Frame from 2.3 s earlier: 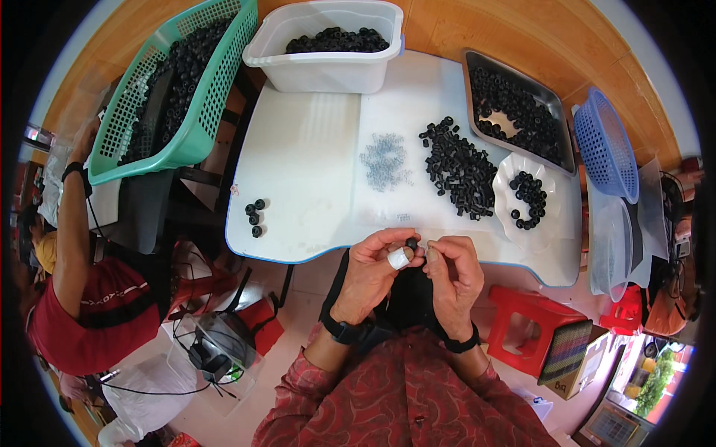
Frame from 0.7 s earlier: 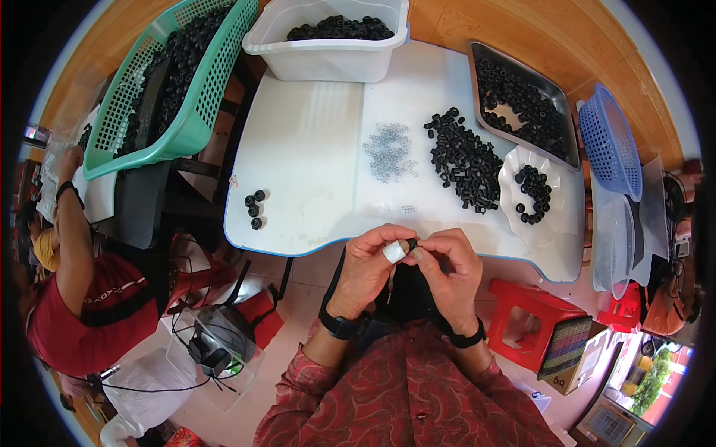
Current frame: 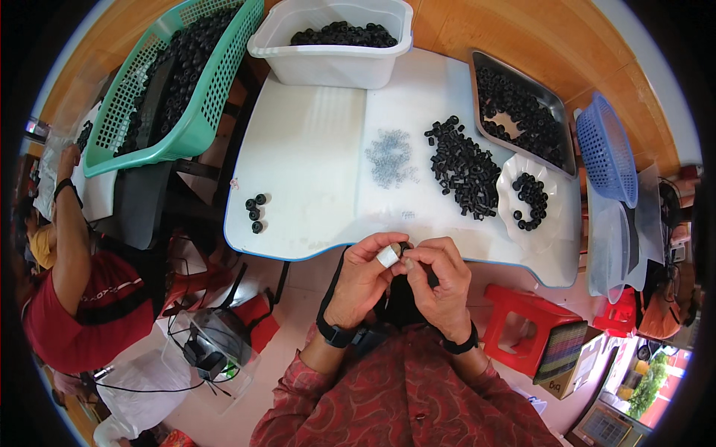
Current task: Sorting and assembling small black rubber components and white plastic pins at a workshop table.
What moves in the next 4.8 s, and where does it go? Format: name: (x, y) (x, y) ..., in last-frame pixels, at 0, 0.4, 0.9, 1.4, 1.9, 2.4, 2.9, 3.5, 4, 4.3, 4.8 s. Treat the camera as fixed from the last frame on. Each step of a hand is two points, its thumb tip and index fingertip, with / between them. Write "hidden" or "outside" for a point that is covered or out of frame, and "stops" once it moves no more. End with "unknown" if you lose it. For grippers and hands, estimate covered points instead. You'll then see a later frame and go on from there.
round black rubber cap: (405, 247) (393, 245) (393, 245) (396, 243) (394, 245) (392, 241) (392, 242) (392, 242) (389, 243) (387, 245) (380, 254)
small black cylindrical insert: hidden hidden hidden (450, 177) (431, 195) (416, 229) (403, 241) (399, 242) (396, 242) (393, 245) hidden
left hand: (393, 249)/(401, 235) (383, 245)/(393, 232) (383, 247)/(393, 234) (383, 246)/(394, 234) (382, 246)/(394, 233) (380, 242)/(390, 229) (379, 244)/(390, 230) (378, 244)/(389, 229) (379, 245)/(385, 230) (379, 247)/(384, 231) (371, 258)/(379, 243)
right hand: (410, 260)/(410, 253) (421, 237)/(421, 231) (450, 194)/(450, 185) (445, 193)/(445, 185) (436, 202)/(432, 185) (419, 232)/(414, 222) (406, 246)/(404, 234) (403, 246)/(401, 234) (401, 247)/(399, 235) (400, 248)/(398, 237) (387, 258)/(387, 249)

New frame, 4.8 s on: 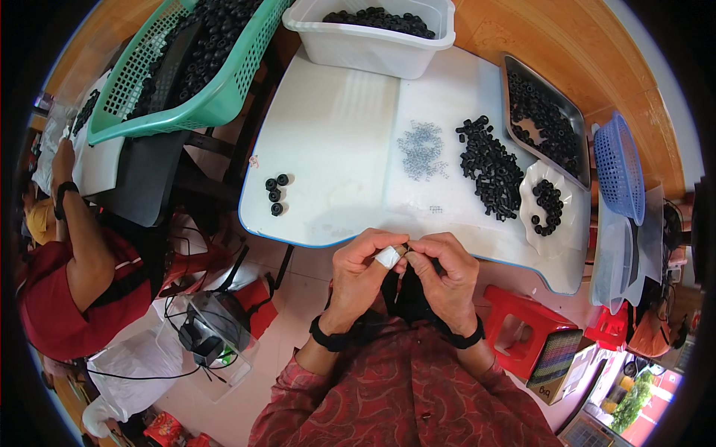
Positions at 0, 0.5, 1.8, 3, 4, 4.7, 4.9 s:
round black rubber cap: (405, 247) hidden hidden hidden hidden (401, 231) (405, 231)
left hand: (395, 250)/(405, 236) (370, 233)/(382, 219) (397, 251)/(402, 228) (408, 259)/(417, 243) (392, 242)/(405, 220) (388, 229)/(402, 217) (390, 230)/(402, 217)
right hand: (413, 251)/(414, 242) (391, 234)/(393, 229) (402, 240)/(396, 216) (397, 254)/(380, 248) (406, 240)/(409, 227) stops

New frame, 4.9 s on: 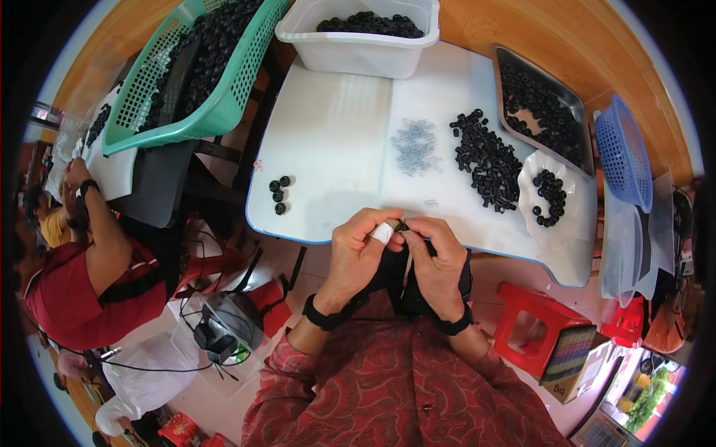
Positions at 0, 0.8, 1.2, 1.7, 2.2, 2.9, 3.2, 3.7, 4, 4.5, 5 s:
round black rubber cap: (402, 226) (403, 235) (401, 240) (393, 243) (392, 245) (387, 245) (385, 249) (377, 246) hidden hidden hidden
left hand: (387, 224)/(399, 212) (391, 236)/(406, 222) (391, 241)/(402, 227) (382, 244)/(396, 230) (382, 254)/(394, 230) (379, 249)/(386, 234) (377, 252)/(385, 238) (368, 252)/(376, 238) (356, 240)/(365, 227) (343, 197)/(354, 181) (350, 200)/(360, 178)
right hand: (409, 232)/(410, 223) (415, 244)/(415, 234) (410, 249)/(412, 238) (404, 251)/(405, 242) (401, 254)/(403, 242) (396, 254)/(397, 244) (393, 257)/(395, 248) (381, 253)/(385, 247) (371, 241)/(373, 237) (364, 192)/(365, 191) (370, 192)/(367, 188)

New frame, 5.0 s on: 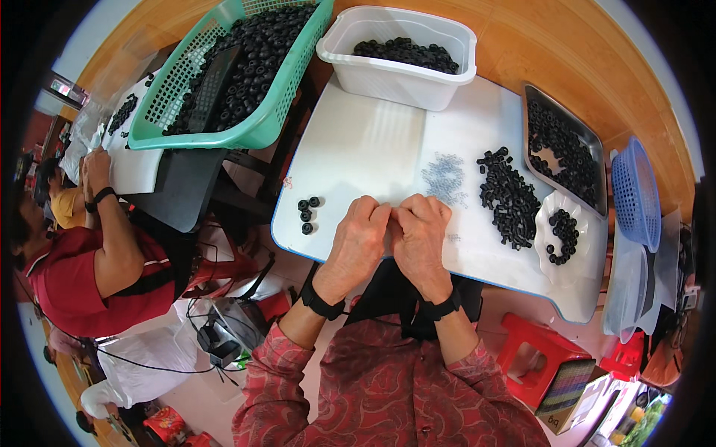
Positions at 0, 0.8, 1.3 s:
left hand: (376, 226)/(388, 206) (394, 241)/(397, 216) (388, 233)/(390, 211)
right hand: (395, 220)/(393, 216) (374, 224)/(354, 217) (377, 219)/(361, 212)

